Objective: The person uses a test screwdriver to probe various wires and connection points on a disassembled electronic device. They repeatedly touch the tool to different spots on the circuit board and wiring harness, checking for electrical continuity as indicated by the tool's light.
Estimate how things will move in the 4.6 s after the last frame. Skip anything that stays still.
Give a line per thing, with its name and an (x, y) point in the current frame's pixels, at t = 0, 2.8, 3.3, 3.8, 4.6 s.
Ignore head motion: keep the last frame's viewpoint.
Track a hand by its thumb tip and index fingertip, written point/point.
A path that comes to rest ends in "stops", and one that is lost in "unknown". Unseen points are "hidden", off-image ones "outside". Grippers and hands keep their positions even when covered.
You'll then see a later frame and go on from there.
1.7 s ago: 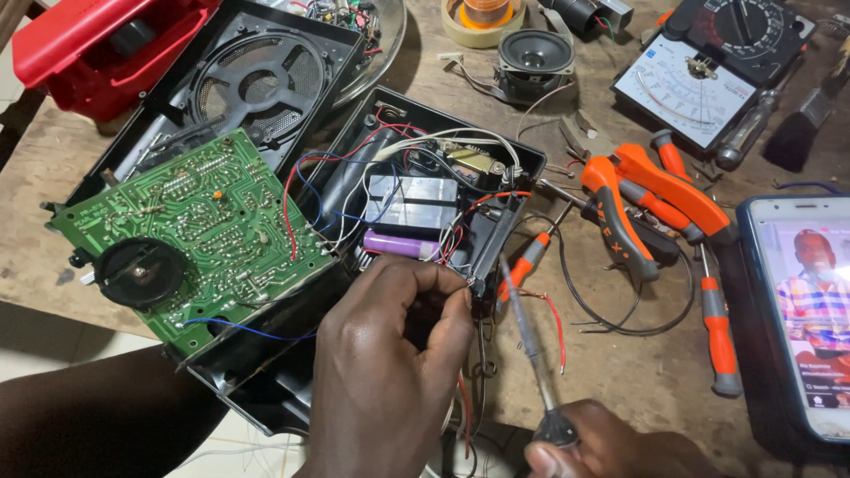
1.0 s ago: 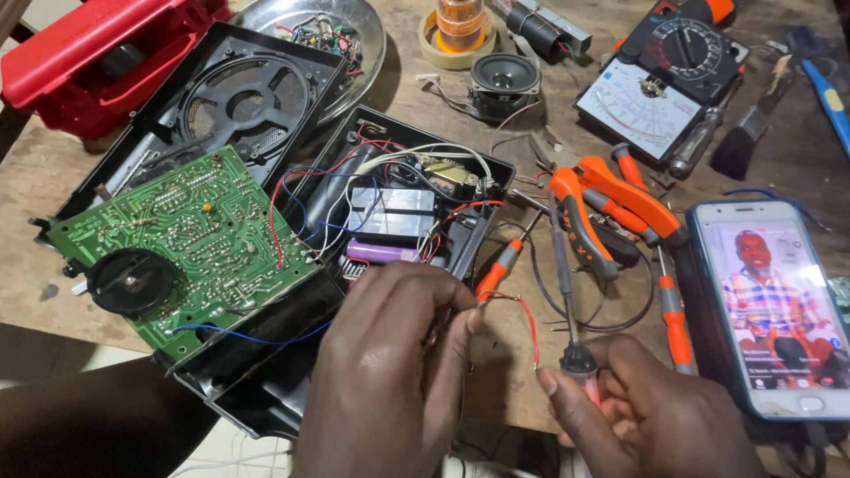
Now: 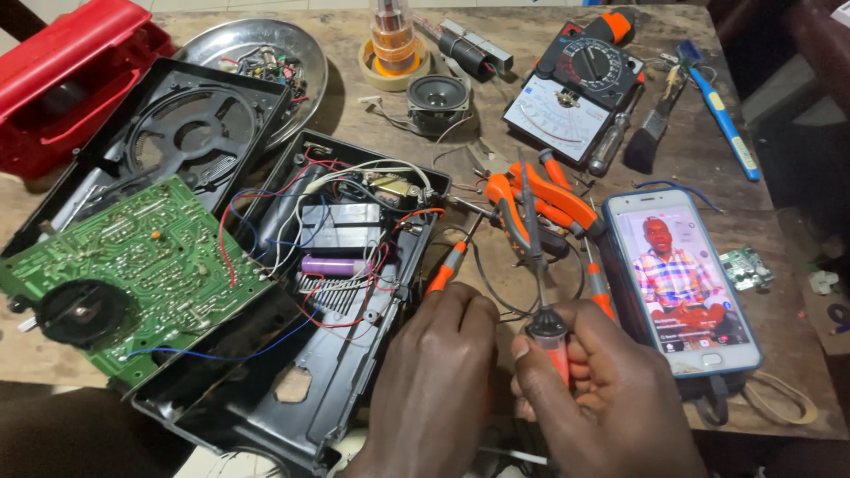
soldering iron with translucent red handle: (546, 321) (552, 316) (553, 315) (555, 314) (525, 305)
left hand: (482, 351)/(488, 328) (614, 364)/(560, 326) (616, 364)/(555, 332) (610, 364)/(552, 317) (544, 326)/(538, 300)

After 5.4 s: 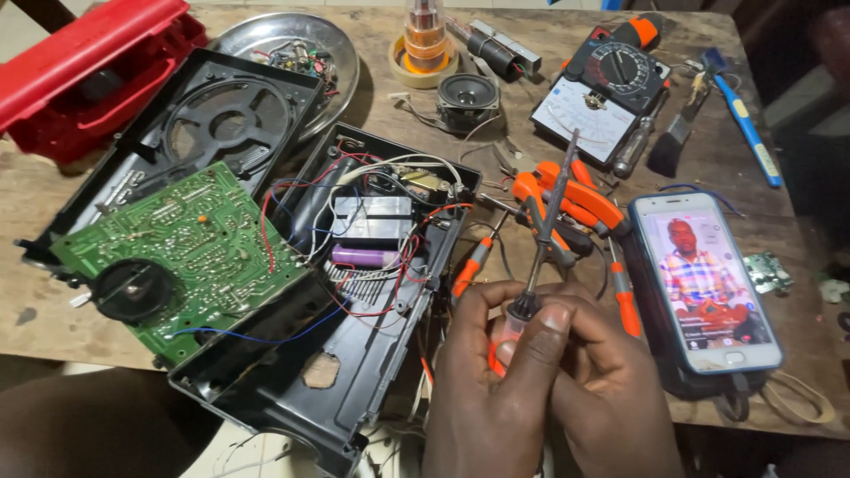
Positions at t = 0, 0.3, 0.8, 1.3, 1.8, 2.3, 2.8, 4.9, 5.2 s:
soldering iron with translucent red handle: (526, 303) (534, 301) (531, 298) (501, 282) (388, 239) (393, 240) (439, 243) (462, 259) (449, 278)
left hand: (555, 316)/(535, 295) (589, 337)/(547, 292) (561, 315)/(548, 290) (520, 300)/(534, 282) (410, 252)/(448, 241) (414, 257)/(453, 237) (439, 264)/(486, 243) (455, 287)/(460, 257) (438, 307)/(450, 276)
right hand: (510, 350)/(513, 324) (521, 334)/(541, 315) (567, 318)/(533, 300) (534, 328)/(513, 310) (503, 322)/(486, 298) (503, 338)/(461, 316) (491, 339)/(475, 322) (734, 397)/(768, 424) (753, 256)/(786, 210)

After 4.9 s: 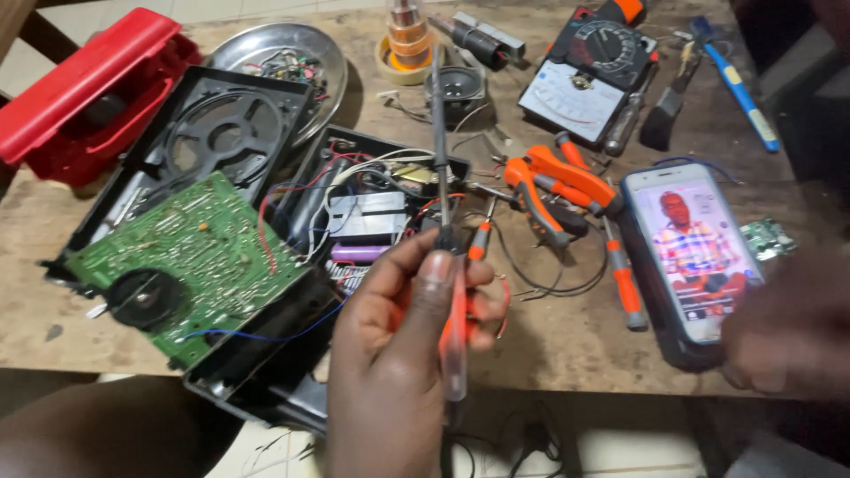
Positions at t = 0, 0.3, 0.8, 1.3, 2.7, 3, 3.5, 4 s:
soldering iron with translucent red handle: (448, 239) (440, 259) (449, 258) (396, 241) (472, 260) (482, 260) (381, 219) (481, 264)
left hand: (441, 265)/(448, 238) (430, 286)/(442, 258) (438, 282)/(456, 260) (384, 267)/(399, 240) (481, 299)/(461, 247) (481, 298)/(471, 251) (390, 256)/(396, 259) (485, 297)/(486, 270)
right hand: (727, 357)/(765, 383) (741, 218)/(771, 171) (732, 180)/(746, 168) (501, 321)/(483, 306) (472, 328)/(485, 299) (479, 324)/(482, 310) (531, 293)/(524, 289) (496, 352)/(492, 299)

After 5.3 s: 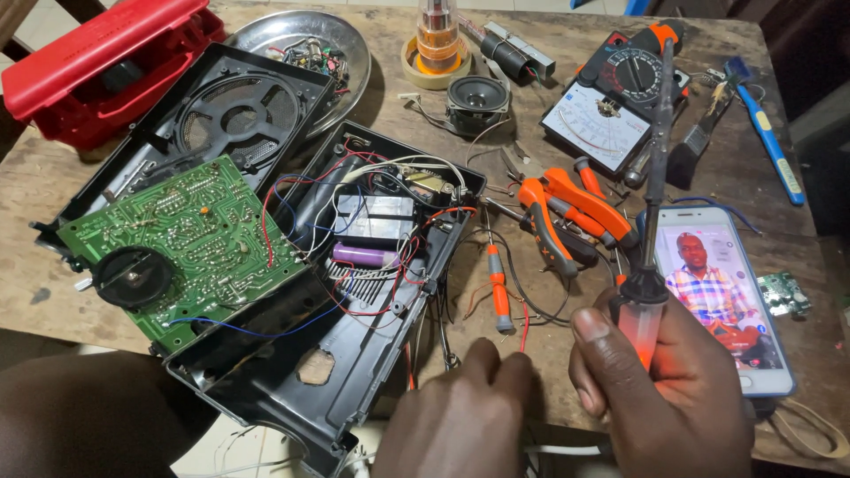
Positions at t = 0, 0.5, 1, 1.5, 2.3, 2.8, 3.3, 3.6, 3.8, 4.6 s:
soldering iron with translucent red handle: (644, 283) (641, 286) (626, 290) (636, 290) (635, 290) (625, 293) (625, 292) (622, 293) (618, 293) (568, 290)
left hand: (515, 421)/(513, 391) (493, 366)/(495, 356) (510, 363)/(506, 352) (480, 416)/(480, 392) (480, 391)/(481, 387) (485, 417)/(485, 431) (487, 420)/(484, 432) (489, 414)/(484, 436) (490, 415)/(485, 438) (479, 391)/(491, 390)
right hand: (584, 314)/(594, 360) (582, 316)/(593, 391) (568, 320)/(585, 375) (572, 323)/(590, 370) (572, 324)/(574, 363) (564, 328)/(570, 363) (564, 325)/(574, 369) (561, 323)/(571, 363) (557, 324)/(570, 374) (529, 336)/(528, 340)

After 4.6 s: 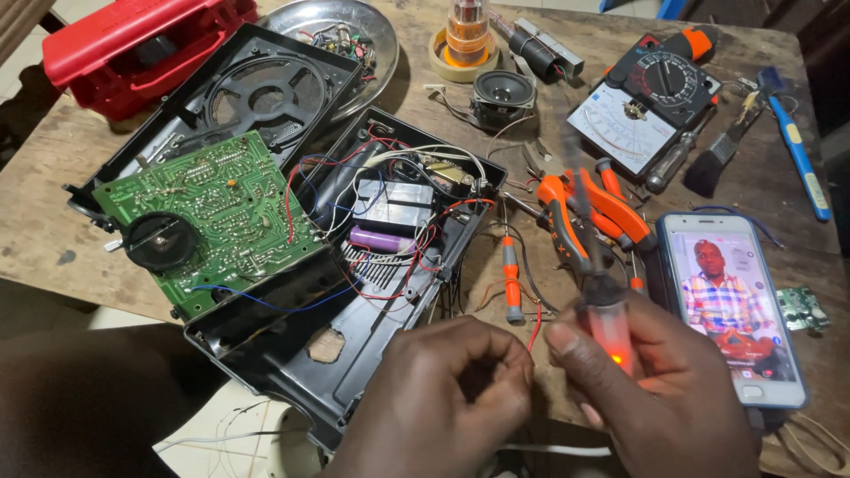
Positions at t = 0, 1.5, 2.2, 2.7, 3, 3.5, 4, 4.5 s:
soldering iron with translucent red handle: (602, 288) (543, 280) (601, 305) (653, 282) (652, 309) (635, 309) (623, 308) (619, 308)
left hand: (508, 382)/(519, 383) (440, 298)/(447, 300) (407, 269)/(415, 267) (414, 262)/(419, 272) (407, 268)/(415, 280) (417, 263)/(423, 290) (410, 269)/(416, 294) (410, 269)/(415, 292)
right hand: (558, 332)/(556, 336) (506, 329)/(498, 338) (606, 330)/(589, 306) (653, 298)/(644, 310) (647, 327)/(656, 342) (628, 327)/(666, 367) (614, 323)/(655, 364) (614, 316)/(648, 380)

